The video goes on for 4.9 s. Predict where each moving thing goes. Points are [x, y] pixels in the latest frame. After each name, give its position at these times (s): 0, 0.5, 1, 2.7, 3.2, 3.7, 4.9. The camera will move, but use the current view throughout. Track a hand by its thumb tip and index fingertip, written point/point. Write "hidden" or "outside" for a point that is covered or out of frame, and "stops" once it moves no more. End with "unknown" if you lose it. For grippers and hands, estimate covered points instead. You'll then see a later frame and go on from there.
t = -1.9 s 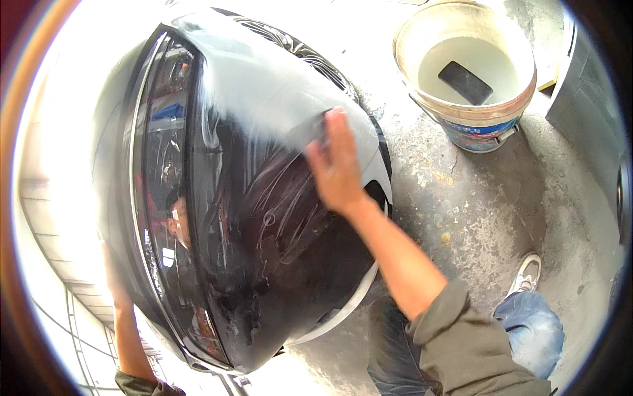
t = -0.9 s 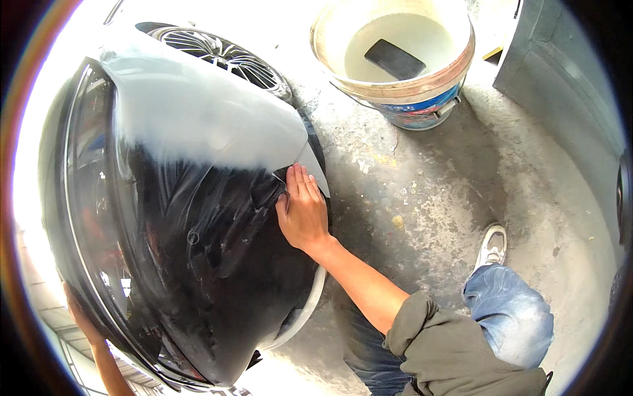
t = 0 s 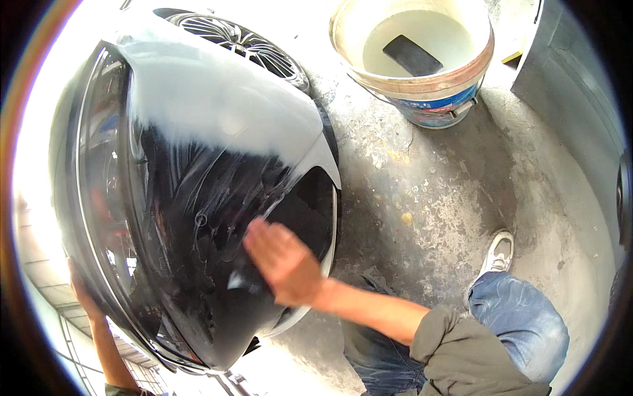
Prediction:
dark sandpaper sheet: [248, 271] [333, 198] [318, 211] [310, 183] [283, 210] [312, 193] [333, 158]
right hand: [262, 277]/[251, 239] [335, 183]/[321, 179] [301, 182]/[304, 193] [310, 178]/[307, 163] [291, 212]/[285, 190] [315, 198]/[312, 191] [329, 135]/[334, 136]

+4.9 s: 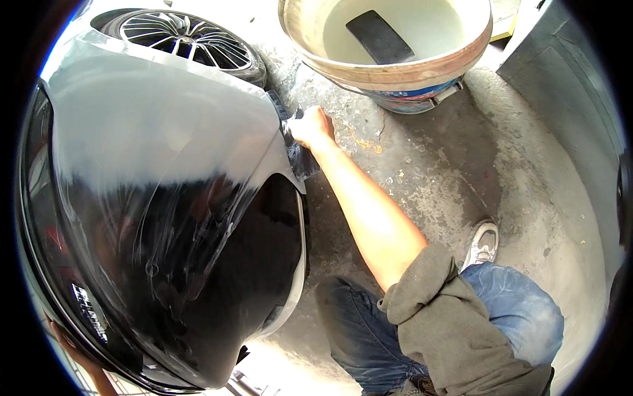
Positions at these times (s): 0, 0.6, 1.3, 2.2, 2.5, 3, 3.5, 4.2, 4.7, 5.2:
dark sandpaper sheet: [300, 150] [296, 143] [260, 224] [244, 233] [302, 191] [230, 160] [237, 173] [228, 161] [247, 115] [179, 192]
right hand: [294, 125]/[300, 126] [283, 125]/[294, 123] [251, 202]/[259, 202] [237, 216]/[251, 222] [320, 161]/[307, 187] [199, 190]/[238, 143] [216, 203]/[246, 161] [208, 183]/[252, 138] [232, 119]/[268, 105] [162, 225]/[195, 145]

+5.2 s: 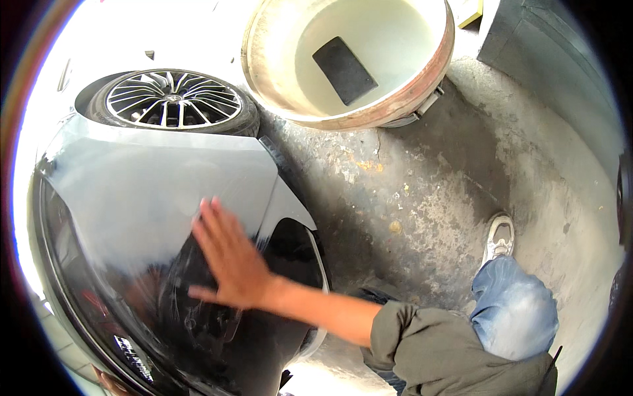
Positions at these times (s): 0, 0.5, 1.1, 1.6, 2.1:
dark sandpaper sheet: [198, 257] [200, 269] [292, 210] [274, 228] [277, 229]
right hand: [190, 286]/[201, 215] [205, 292]/[210, 229] [290, 231]/[287, 207] [276, 249]/[276, 204] [289, 245]/[277, 204]

